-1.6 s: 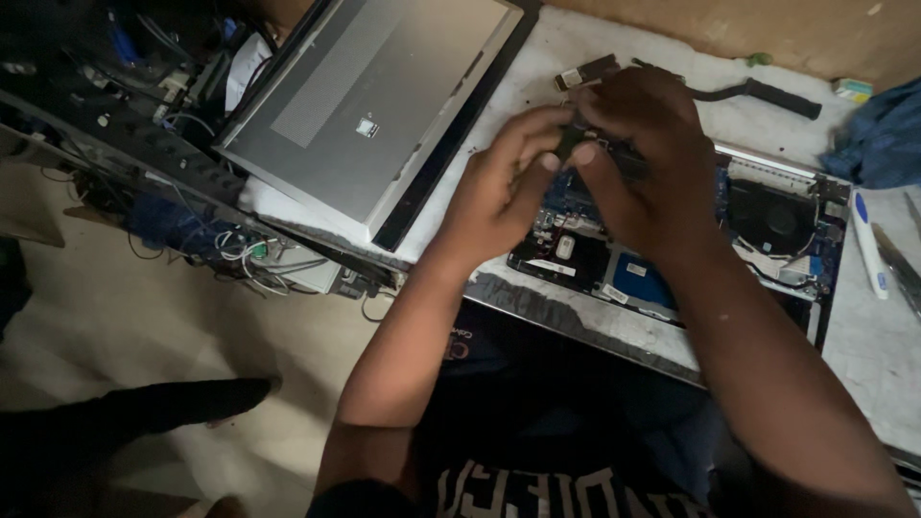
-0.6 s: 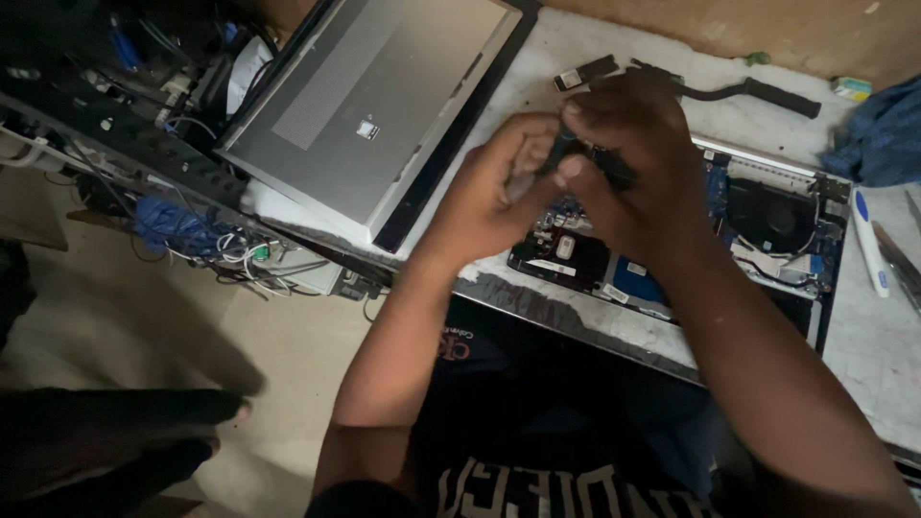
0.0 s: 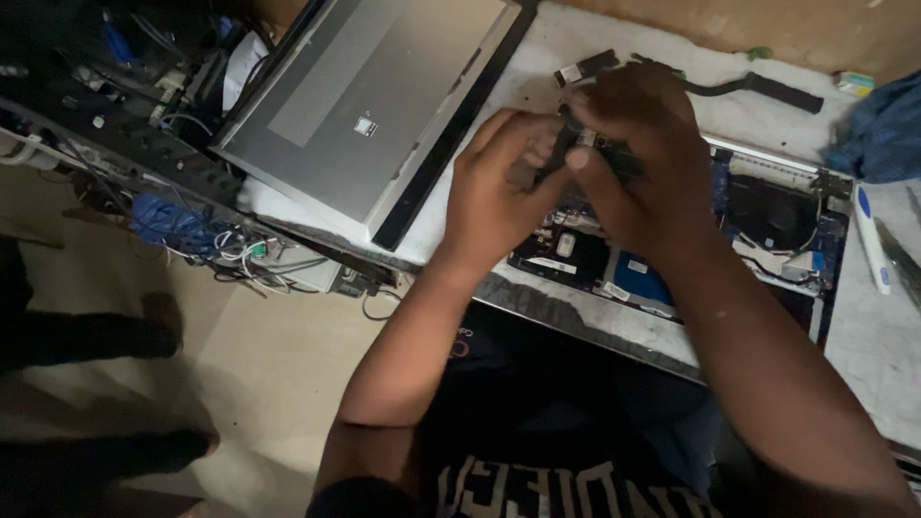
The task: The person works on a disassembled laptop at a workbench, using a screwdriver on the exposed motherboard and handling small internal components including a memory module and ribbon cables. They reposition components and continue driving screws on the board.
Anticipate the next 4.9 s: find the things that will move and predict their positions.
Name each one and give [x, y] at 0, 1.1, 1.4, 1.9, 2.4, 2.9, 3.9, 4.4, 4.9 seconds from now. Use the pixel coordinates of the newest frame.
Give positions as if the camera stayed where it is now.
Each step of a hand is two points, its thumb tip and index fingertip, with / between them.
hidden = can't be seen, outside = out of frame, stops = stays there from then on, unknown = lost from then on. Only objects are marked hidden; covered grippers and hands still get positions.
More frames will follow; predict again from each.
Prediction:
green-handled precision screwdriver: [564, 141] [570, 140] [571, 135] [577, 146] [574, 133] [566, 137] hidden hidden [820, 158]
left hand: [577, 163]/[560, 124] [555, 165]/[551, 111] [572, 162]/[556, 119] [562, 179]/[563, 92] [572, 158]/[549, 115] [568, 169]/[541, 112] [489, 232]/[502, 208] [483, 231]/[504, 206] [485, 234]/[510, 208]
right hand: [573, 152]/[580, 112] [575, 151]/[586, 117] [569, 155]/[589, 122] [560, 161]/[584, 127] [572, 150]/[591, 120] [569, 153]/[584, 114] [883, 191]/[835, 212] [816, 180]/[805, 193] [794, 196]/[815, 170]

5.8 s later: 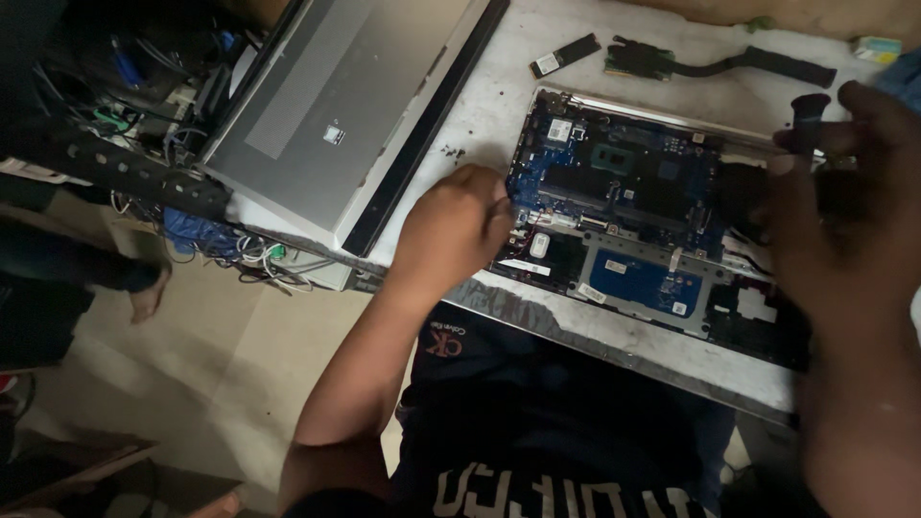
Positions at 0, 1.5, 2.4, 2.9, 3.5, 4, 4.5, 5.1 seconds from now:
green-handled precision screwdriver: [804, 138] [567, 135] [556, 136] hidden hidden hidden hidden hidden
left hand: [502, 210]/[493, 198] [513, 189]/[528, 178] [532, 194]/[531, 181] [530, 187]/[531, 176] [519, 162]/[520, 115] stops
right hand: [785, 166]/[849, 108] [567, 141]/[588, 80] [530, 170]/[549, 109] [574, 162]/[566, 155] [563, 156]/[561, 134] [587, 160]/[592, 141] [582, 169]/[577, 152] [564, 158]/[577, 142]

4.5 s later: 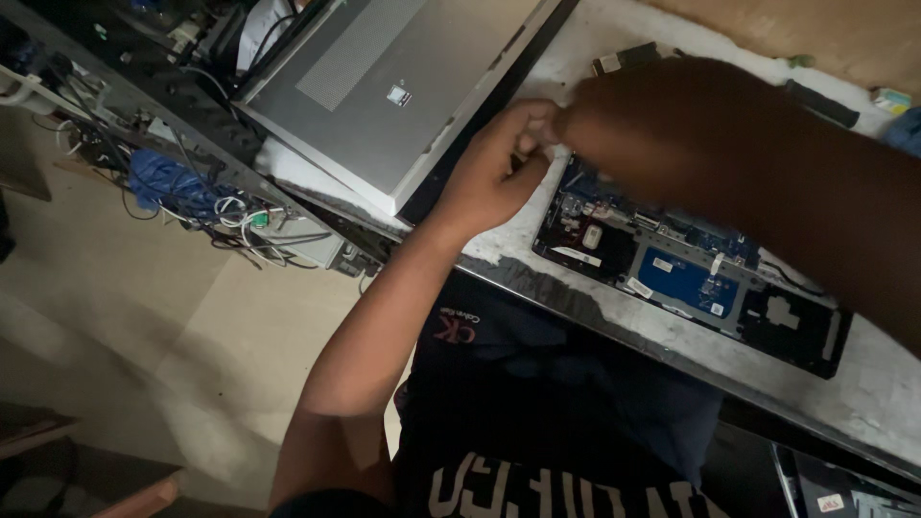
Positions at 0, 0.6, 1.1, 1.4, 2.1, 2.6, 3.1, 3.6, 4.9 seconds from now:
left hand: [543, 157]/[556, 113] [545, 162]/[559, 114] [545, 158]/[562, 117] [546, 160]/[562, 117] [541, 162]/[561, 123] [541, 161]/[552, 128] [544, 161]/[557, 128] [543, 164]/[567, 142] [539, 191]/[539, 180]
right hand: [614, 173]/[610, 155] [597, 159]/[609, 146] [605, 160]/[628, 147] [627, 161]/[634, 150] [613, 164]/[614, 154] [609, 167]/[608, 146] [600, 172]/[583, 139] [636, 162]/[643, 144] [664, 190]/[681, 178]

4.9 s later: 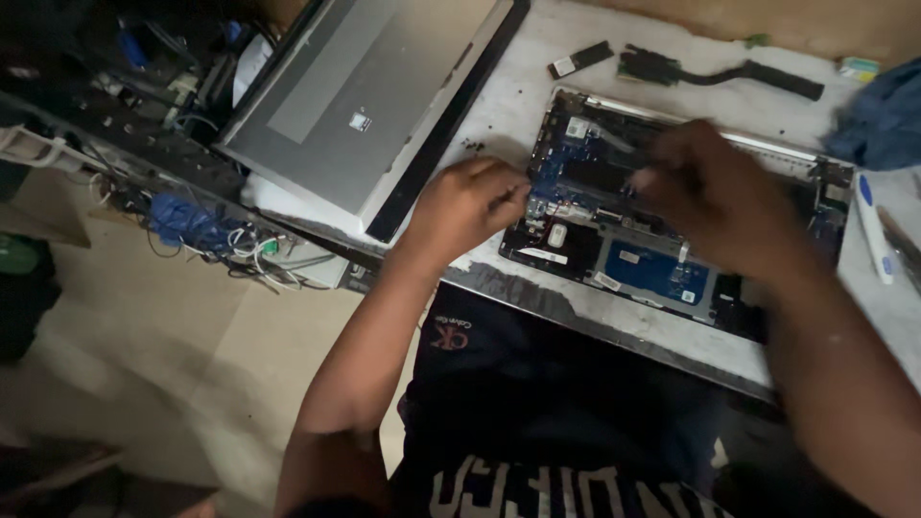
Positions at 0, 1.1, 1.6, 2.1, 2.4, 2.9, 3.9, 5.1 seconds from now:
green-handled precision screwdriver: [633, 155] [527, 170] [515, 167] [515, 162] [539, 160] [604, 150] [570, 147] [577, 192]
left hand: [521, 194]/[519, 183] [514, 171]/[516, 154] [512, 171]/[517, 155] [512, 177]/[520, 165] [520, 176]/[515, 152] [509, 183]/[512, 167] [520, 190]/[519, 178] [510, 198]/[521, 174]
right hand: [644, 180]/[662, 167] [531, 186]/[533, 169] [527, 191]/[535, 168] [534, 186]/[535, 160] [548, 179]/[554, 152] [601, 174]/[609, 148] [568, 168]/[578, 146] [586, 211]/[586, 193]

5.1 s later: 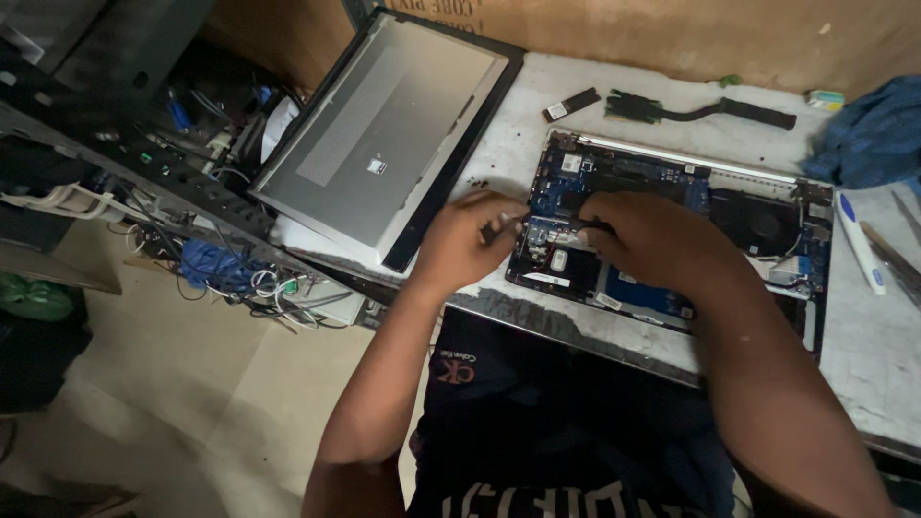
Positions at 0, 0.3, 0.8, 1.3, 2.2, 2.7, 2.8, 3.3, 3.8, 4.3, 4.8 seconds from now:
green-handled precision screwdriver: [578, 223] [579, 222] [573, 222] [567, 221] [562, 224] [566, 223] [564, 224] [561, 225] [557, 223] [566, 225] [658, 190]
left hand: [515, 231]/[524, 209] [522, 229]/[523, 212] [519, 227]/[514, 215] [512, 217]/[512, 209] [502, 227]/[512, 216] [513, 229]/[513, 214] [512, 229]/[514, 215] [514, 225]/[508, 214] [512, 232]/[528, 203] [512, 235]/[530, 207] [519, 231]/[540, 195]
right hand: [588, 241]/[588, 224] [586, 239]/[587, 226] [582, 240]/[582, 226] [575, 239]/[577, 226] [571, 244]/[570, 227] [575, 243]/[573, 227] [574, 243]/[573, 227] [570, 243]/[570, 225] [569, 244]/[569, 228] [575, 246]/[572, 225] [658, 211]/[658, 175]

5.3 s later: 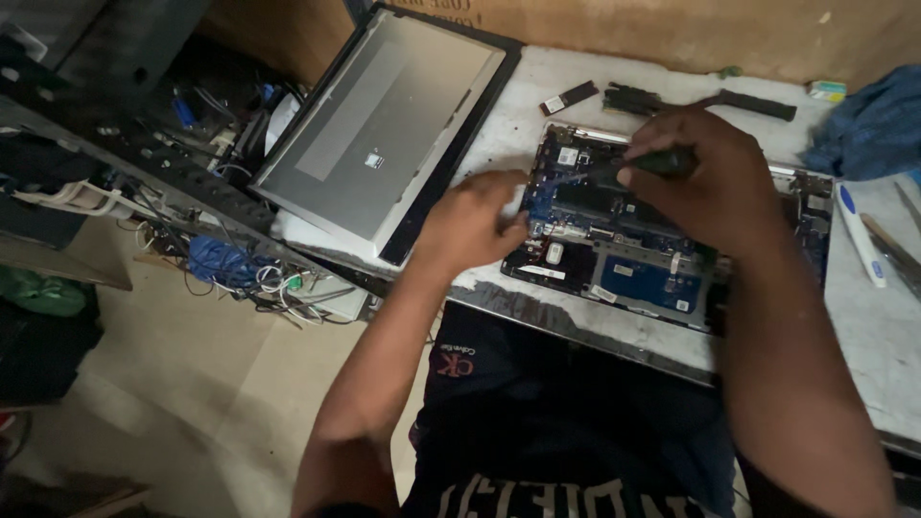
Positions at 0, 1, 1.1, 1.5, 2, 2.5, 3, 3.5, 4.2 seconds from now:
green-handled precision screwdriver: [633, 164] [575, 136] [580, 137] [582, 142] [580, 145] [578, 146] [575, 147] [563, 149] [563, 148]
left hand: [522, 217]/[524, 180] [535, 225]/[531, 218] stops
right hand: [628, 178]/[643, 144] [575, 135]/[606, 81] [582, 138]/[614, 83] [584, 136]/[614, 85] [585, 135]/[615, 86] [571, 135]/[605, 78] [573, 142]/[600, 91] [555, 159]/[578, 100] [548, 154]/[569, 97]

